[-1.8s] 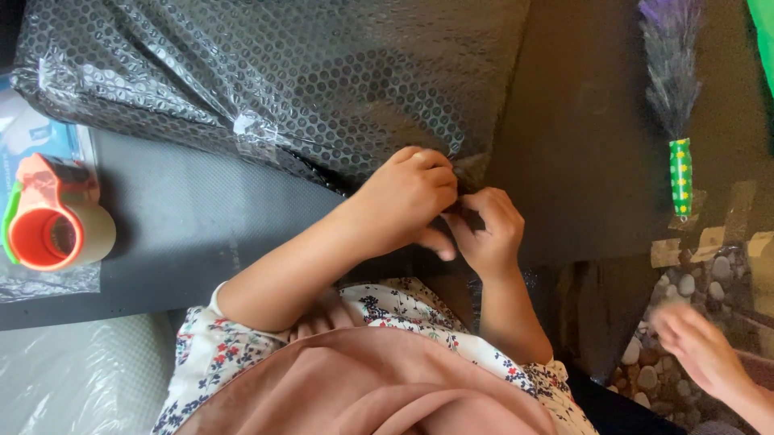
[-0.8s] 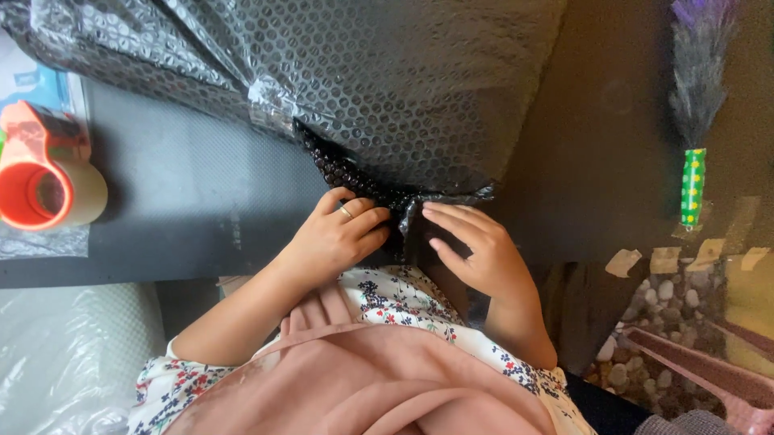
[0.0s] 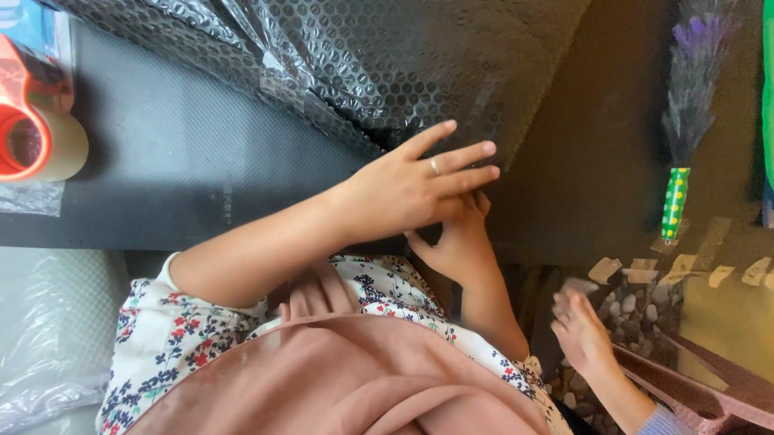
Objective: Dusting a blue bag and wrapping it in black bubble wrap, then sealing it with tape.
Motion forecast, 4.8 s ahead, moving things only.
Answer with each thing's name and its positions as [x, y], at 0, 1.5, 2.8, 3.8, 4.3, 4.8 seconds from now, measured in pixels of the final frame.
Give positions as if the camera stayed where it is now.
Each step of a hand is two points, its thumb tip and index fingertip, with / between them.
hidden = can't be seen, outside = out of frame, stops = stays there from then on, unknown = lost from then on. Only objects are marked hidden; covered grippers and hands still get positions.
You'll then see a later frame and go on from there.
bag wrapped in black bubble wrap: [351, 48] [343, 45] [333, 43] [329, 19] [327, 12] [331, 3]
piece of clear tape: [578, 288] [578, 288] [559, 278] [425, 162] [444, 156] [446, 155]
left hand: [452, 200]/[457, 200] [439, 204]/[450, 184] [443, 209]/[460, 178] [451, 220]/[455, 189] [439, 222]/[449, 175] [435, 216]/[444, 172]
right hand: [406, 230]/[422, 195] [452, 171]/[473, 196] [561, 286]/[581, 286] [442, 166]/[446, 139] [465, 152]/[469, 121] [450, 154]/[449, 137]

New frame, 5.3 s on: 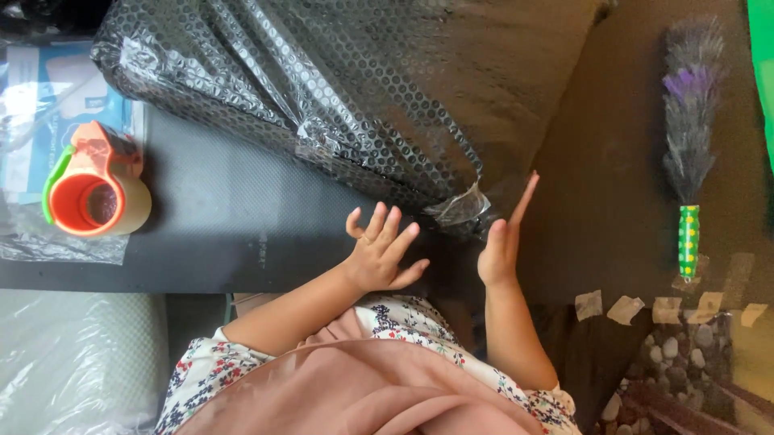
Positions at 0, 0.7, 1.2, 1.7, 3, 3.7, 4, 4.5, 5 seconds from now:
bag wrapped in black bubble wrap: [357, 79] [362, 73] [388, 77] [435, 101] [377, 89] [392, 100] [392, 88] [388, 94] [394, 100]
left hand: [426, 265]/[420, 227] [427, 287]/[424, 258] [374, 260]/[394, 250] [236, 178]/[150, 135] [308, 212]/[258, 174] [343, 163]/[345, 152] [373, 225]/[366, 228] [366, 227]/[360, 241] [378, 209]/[374, 211]
right hand: [494, 224]/[528, 175] [579, 46]/[593, 26] [580, 115]/[587, 109] [364, 316]/[369, 283] [533, 232]/[573, 211] [454, 147]/[463, 145] [519, 92]/[541, 80] [531, 143]/[513, 150] [510, 211]/[494, 203]

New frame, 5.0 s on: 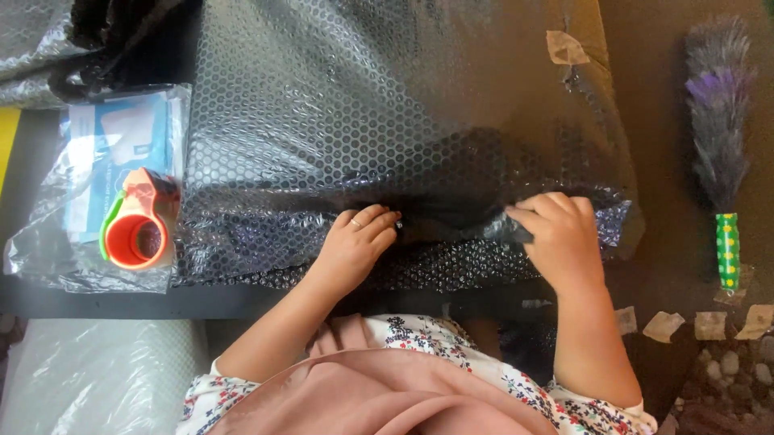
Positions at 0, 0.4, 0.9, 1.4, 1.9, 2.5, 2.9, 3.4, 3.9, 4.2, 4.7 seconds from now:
bag wrapped in black bubble wrap: [405, 127] [408, 128] [408, 126] [408, 125] [408, 121] [406, 115] [408, 108] [407, 120] [378, 126] [376, 131] [399, 124]
piece of clear tape: [625, 320] [625, 320] [625, 320] [625, 320] [625, 320] [625, 320] [625, 320] [625, 320] [625, 320] [624, 317] [554, 293]
left hand: [394, 232]/[390, 234] [397, 228]/[397, 222] [376, 230]/[373, 207] [383, 231]/[370, 208] [384, 274]/[364, 221] [381, 172]/[368, 177] [380, 172]/[369, 176] [416, 217]/[423, 190] [412, 206]/[410, 184] [411, 207]/[408, 186] [409, 205]/[404, 179]
right hand: [528, 228]/[511, 220] [465, 246]/[459, 229] [454, 286]/[449, 238] [459, 222]/[445, 218] [463, 197]/[454, 194] [459, 187]/[459, 184] [435, 207]/[436, 173] [448, 209]/[461, 160] [704, 340]/[713, 341] [633, 330]/[622, 330] [569, 297]/[568, 304]

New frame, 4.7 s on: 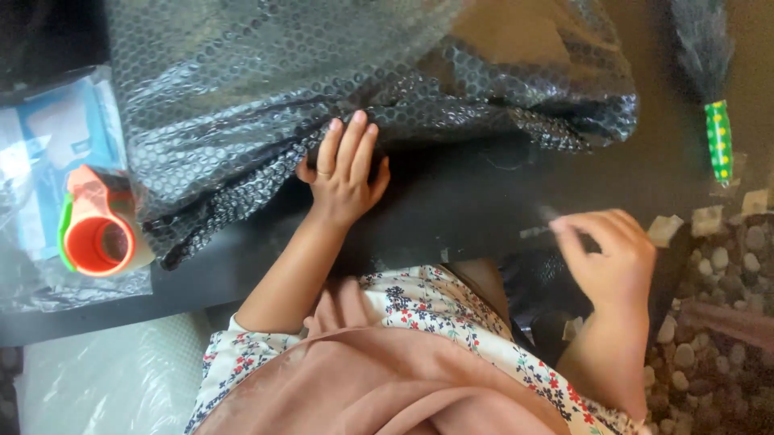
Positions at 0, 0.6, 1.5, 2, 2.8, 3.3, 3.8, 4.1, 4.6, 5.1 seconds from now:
bag wrapped in black bubble wrap: [357, 66] [353, 43] [349, 24] [381, 15] [388, 33] [388, 32] [378, 36] [377, 30] [379, 32] [384, 44]
piece of clear tape: [548, 216] [387, 116] [382, 102] [412, 93] [457, 79] stops
left hand: [384, 155]/[373, 127] [375, 152]/[366, 144] [181, 160]/[125, 145] [224, 190]/[195, 166] [261, 241]/[240, 238] [320, 232]/[292, 206] [286, 221]/[305, 184] [294, 209]/[290, 191] [266, 184]/[238, 180] [254, 185]/[235, 185]
right hand: [563, 219]/[563, 226] [388, 112]/[395, 97] [370, 112]/[371, 81] [435, 68]/[419, 64] [314, 219]/[303, 217] [342, 229]/[348, 238] [314, 229]/[321, 241] [263, 200]/[273, 209] [246, 165]/[248, 163] [563, 151]/[570, 155]

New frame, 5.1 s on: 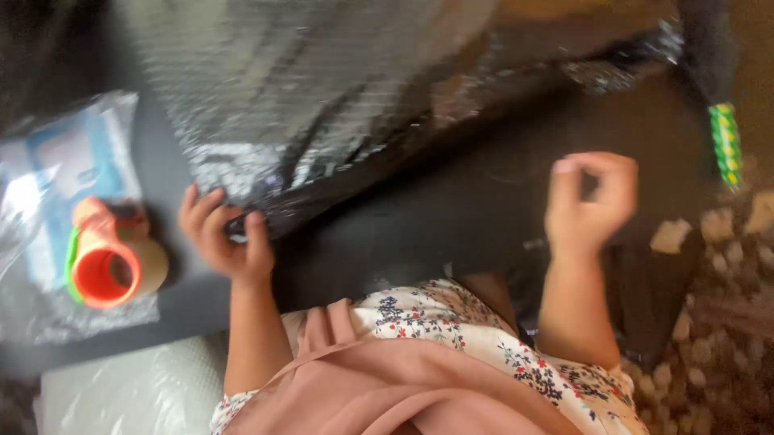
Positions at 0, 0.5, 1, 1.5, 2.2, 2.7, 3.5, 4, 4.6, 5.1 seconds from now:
bag wrapped in black bubble wrap: [381, 66] [325, 69] [375, 78] [361, 75] [368, 57] [362, 55] [381, 52] [339, 42] [305, 88] [306, 111]
piece of clear tape: [670, 236] [673, 233] [542, 174] [270, 234] [285, 213] [272, 204] [89, 142] stops
left hand: [258, 213]/[239, 214] [254, 218]/[239, 219] [256, 217]/[244, 215] [259, 213]/[243, 212] [265, 213]/[248, 210] [267, 215]/[250, 212] [313, 233]/[261, 206] [223, 182]/[179, 149] [425, 224]/[427, 215] [459, 269]/[453, 264]
right hand: [567, 165]/[575, 169] [679, 240]/[676, 237] [554, 188]/[553, 193] [278, 239]/[293, 237] [286, 201]/[281, 198] [262, 221]/[251, 217] [336, 195]/[326, 154] [556, 162]/[581, 138] [499, 235]/[522, 202] [514, 261]/[520, 249]

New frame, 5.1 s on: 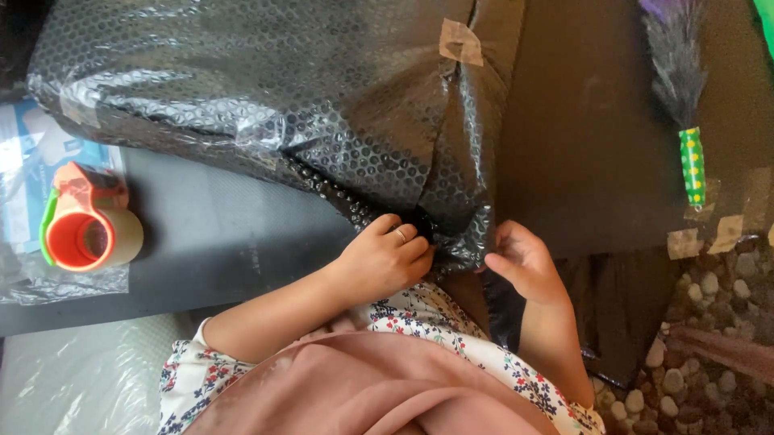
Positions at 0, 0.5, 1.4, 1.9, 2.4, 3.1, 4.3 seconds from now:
bag wrapped in black bubble wrap: [296, 97] [291, 102] [298, 84] [294, 80] [296, 73] [313, 77] [280, 85]
piece of clear tape: [683, 244] [683, 244] [683, 244] [683, 244] [683, 244] [683, 244] [427, 204]
left hand: [428, 260]/[424, 255] [453, 268]/[456, 262] [409, 240]/[403, 246] [447, 220]/[438, 222] [451, 220]/[455, 212] [461, 254]/[476, 229] [463, 261]/[463, 257]
right hand: [485, 260]/[491, 249] [469, 267]/[478, 258] [453, 239]/[435, 212] [432, 231]/[444, 208] [447, 205]/[490, 194] [701, 273]/[683, 277] [445, 211]/[446, 207]

